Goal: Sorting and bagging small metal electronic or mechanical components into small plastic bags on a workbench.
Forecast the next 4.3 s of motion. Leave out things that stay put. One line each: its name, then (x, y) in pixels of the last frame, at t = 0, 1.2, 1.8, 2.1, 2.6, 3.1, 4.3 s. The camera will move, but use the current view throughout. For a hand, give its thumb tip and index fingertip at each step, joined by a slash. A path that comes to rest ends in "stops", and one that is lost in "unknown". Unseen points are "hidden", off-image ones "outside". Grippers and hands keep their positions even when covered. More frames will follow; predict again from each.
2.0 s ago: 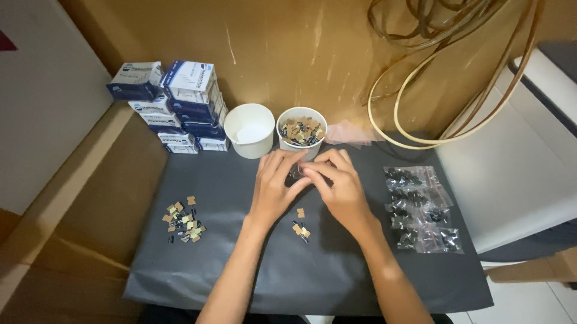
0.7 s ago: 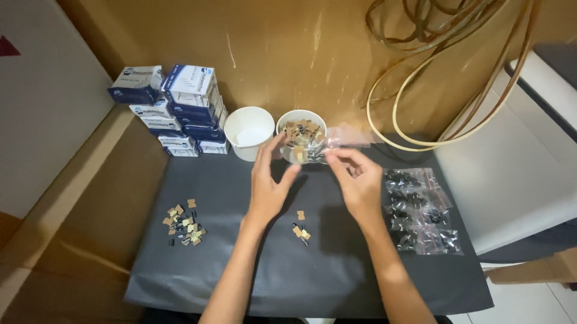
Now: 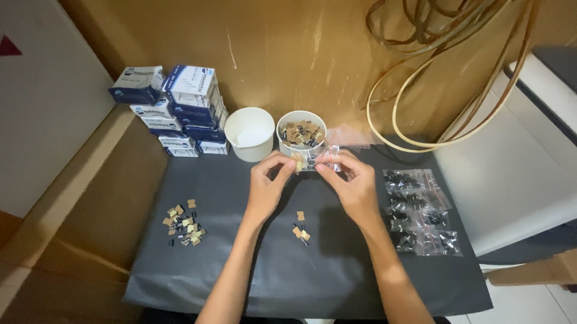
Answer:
small clear zip bag of components: (312, 160) (297, 178) (299, 181) (295, 179) (296, 179) (287, 164) (293, 168)
small black capacitor with tan paper tab: (301, 217) (301, 217) (301, 217) (301, 217) (301, 217) (302, 215) (318, 161)
left hand: (295, 160)/(298, 170) (313, 176)/(308, 152) (316, 179)/(309, 153) (314, 178)/(306, 152) (315, 184)/(307, 156) (303, 168)/(287, 150) (309, 173)/(298, 152)
right hand: (317, 167)/(315, 162) (305, 175)/(297, 168) (305, 172)/(300, 175) (308, 171)/(294, 171) (313, 169)/(296, 171) (312, 218)/(305, 213) (320, 163)/(319, 159)

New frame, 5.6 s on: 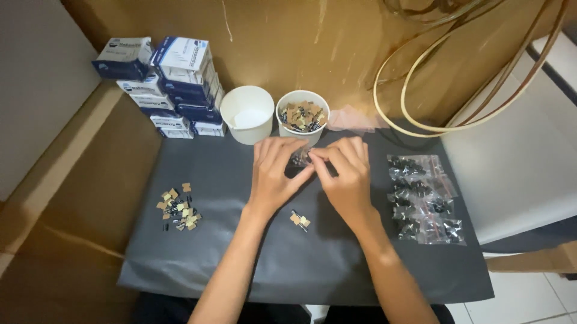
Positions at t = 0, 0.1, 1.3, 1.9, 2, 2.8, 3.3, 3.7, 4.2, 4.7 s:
small clear zip bag of components: (300, 158) (300, 157) (295, 160) (307, 141) (307, 146) (312, 151) (308, 149) (308, 151) (308, 148) (302, 154)
left hand: (316, 163)/(306, 141) (317, 162)/(307, 141) (312, 160)/(304, 141) (297, 146)/(285, 120) (298, 144)/(296, 135) (300, 146)/(302, 147) (292, 141)/(295, 141) (306, 150)/(302, 133) (304, 151)/(306, 140) (319, 164)/(304, 138)
right hand: (313, 152)/(314, 155) (313, 153)/(313, 156) (309, 155)/(301, 157) (319, 147)/(320, 142) (320, 147)/(318, 141) (306, 157)/(311, 146) (306, 159)/(306, 142) (308, 157)/(308, 145) stops

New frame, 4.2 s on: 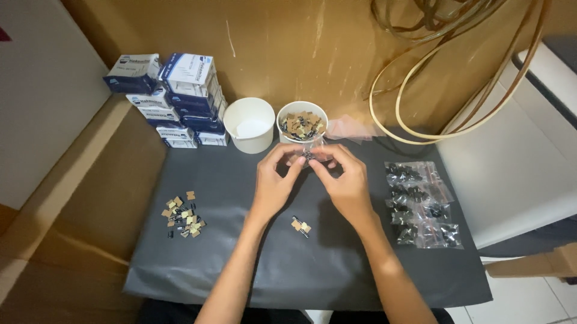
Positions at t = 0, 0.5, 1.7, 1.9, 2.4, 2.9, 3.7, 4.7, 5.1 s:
small clear zip bag of components: (307, 156) (302, 161) (289, 156) (280, 153) (295, 162) (300, 163) (297, 162) (301, 175) (304, 175)
small black capacitor with tan paper tab: (298, 226) (298, 226) (296, 222) (309, 182) (308, 153) (302, 159) hidden hidden hidden
left hand: (304, 158)/(305, 148) (318, 170)/(304, 146) (305, 158)/(290, 135) (292, 152)/(276, 131) (309, 164)/(298, 140) (315, 170)/(307, 145) (308, 164)/(301, 141) (308, 163)/(303, 142) (297, 168)/(289, 165)
right hand: (311, 163)/(312, 153) (315, 160)/(310, 152) (309, 225)/(308, 221) (319, 193)/(318, 187) (322, 151)/(318, 148) (311, 158)/(313, 158) (306, 164)/(303, 162) (309, 161)/(303, 157) (320, 170)/(314, 160)

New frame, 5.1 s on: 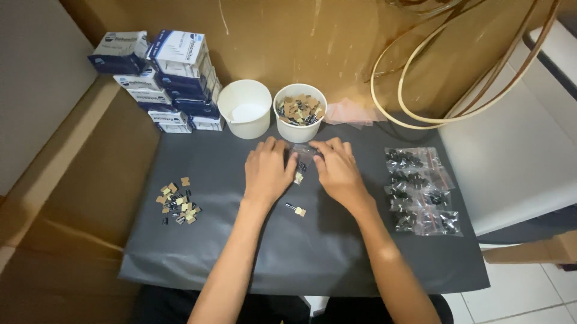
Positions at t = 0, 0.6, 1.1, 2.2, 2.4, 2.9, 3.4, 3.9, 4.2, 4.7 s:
small clear zip bag of components: (302, 162) (298, 162) (289, 151) (294, 149) (295, 150) (297, 152) (299, 150) (298, 150) (297, 152) (307, 145)
small black capacitor with tan paper tab: (299, 211) (299, 211) (299, 211) (324, 148) (313, 144) (301, 149) hidden hidden hidden hidden
left hand: (294, 155)/(286, 151) (309, 173)/(298, 156) (307, 152)/(298, 144) (308, 156)/(300, 136) (308, 157)/(302, 136) (313, 160)/(306, 141) (313, 162)/(309, 135) (313, 165)/(308, 123) (315, 167)/(312, 124) (298, 145)/(301, 139)
right hand: (318, 157)/(312, 147) (313, 156)/(311, 157) (303, 177)/(311, 183) (332, 141)/(336, 139) (326, 145)/(330, 143) (307, 150)/(306, 145) (307, 150)/(306, 147) (314, 148)/(311, 145) (312, 155)/(309, 152) (326, 138)/(324, 134)

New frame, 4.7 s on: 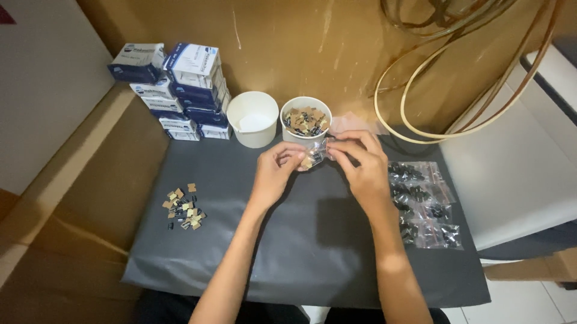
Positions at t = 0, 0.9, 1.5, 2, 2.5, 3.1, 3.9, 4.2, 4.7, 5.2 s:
small clear zip bag of components: (313, 155) (312, 153) (310, 156) (311, 167) (312, 170) (311, 162) (313, 164) (313, 164) (313, 168) (311, 170)
left hand: (304, 155)/(307, 149) (304, 152)/(305, 149) (303, 153)/(307, 148) (308, 157)/(311, 155) (311, 162)/(310, 161) (317, 167)/(313, 159) (314, 166)/(309, 161) (316, 166)/(311, 148) (313, 171)/(312, 161) (309, 159)/(310, 158)
right hand: (332, 149)/(330, 145) (325, 152)/(320, 141) (320, 155)/(314, 148) (318, 158)/(314, 151) (318, 160)/(325, 135) (316, 170)/(317, 154) (317, 169)/(317, 152) (316, 164)/(316, 155) stops

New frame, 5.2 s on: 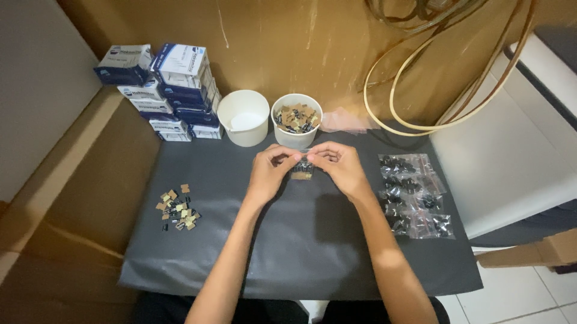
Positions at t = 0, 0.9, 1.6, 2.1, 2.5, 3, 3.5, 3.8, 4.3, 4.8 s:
small clear zip bag of components: (303, 167) (304, 167) (304, 171) (317, 158) (302, 157) (305, 154) (305, 155) (333, 154) (424, 197) (422, 202)
left hand: (300, 156)/(302, 155) (301, 159)/(300, 155) (300, 156)/(303, 158) (309, 169)/(308, 164) (295, 154)/(297, 153) (294, 154)/(295, 152) (297, 156)/(295, 152) (317, 156)/(310, 145) (405, 206)/(409, 194) (403, 208)/(397, 202)
right hand: (308, 157)/(308, 151) (306, 157)/(307, 150) (305, 158)/(305, 153) (322, 147)/(321, 144) (310, 157)/(311, 150) (316, 156)/(316, 150) (312, 155)/(314, 150) (339, 146)/(336, 144) (430, 196)/(429, 192) (433, 196)/(446, 188)

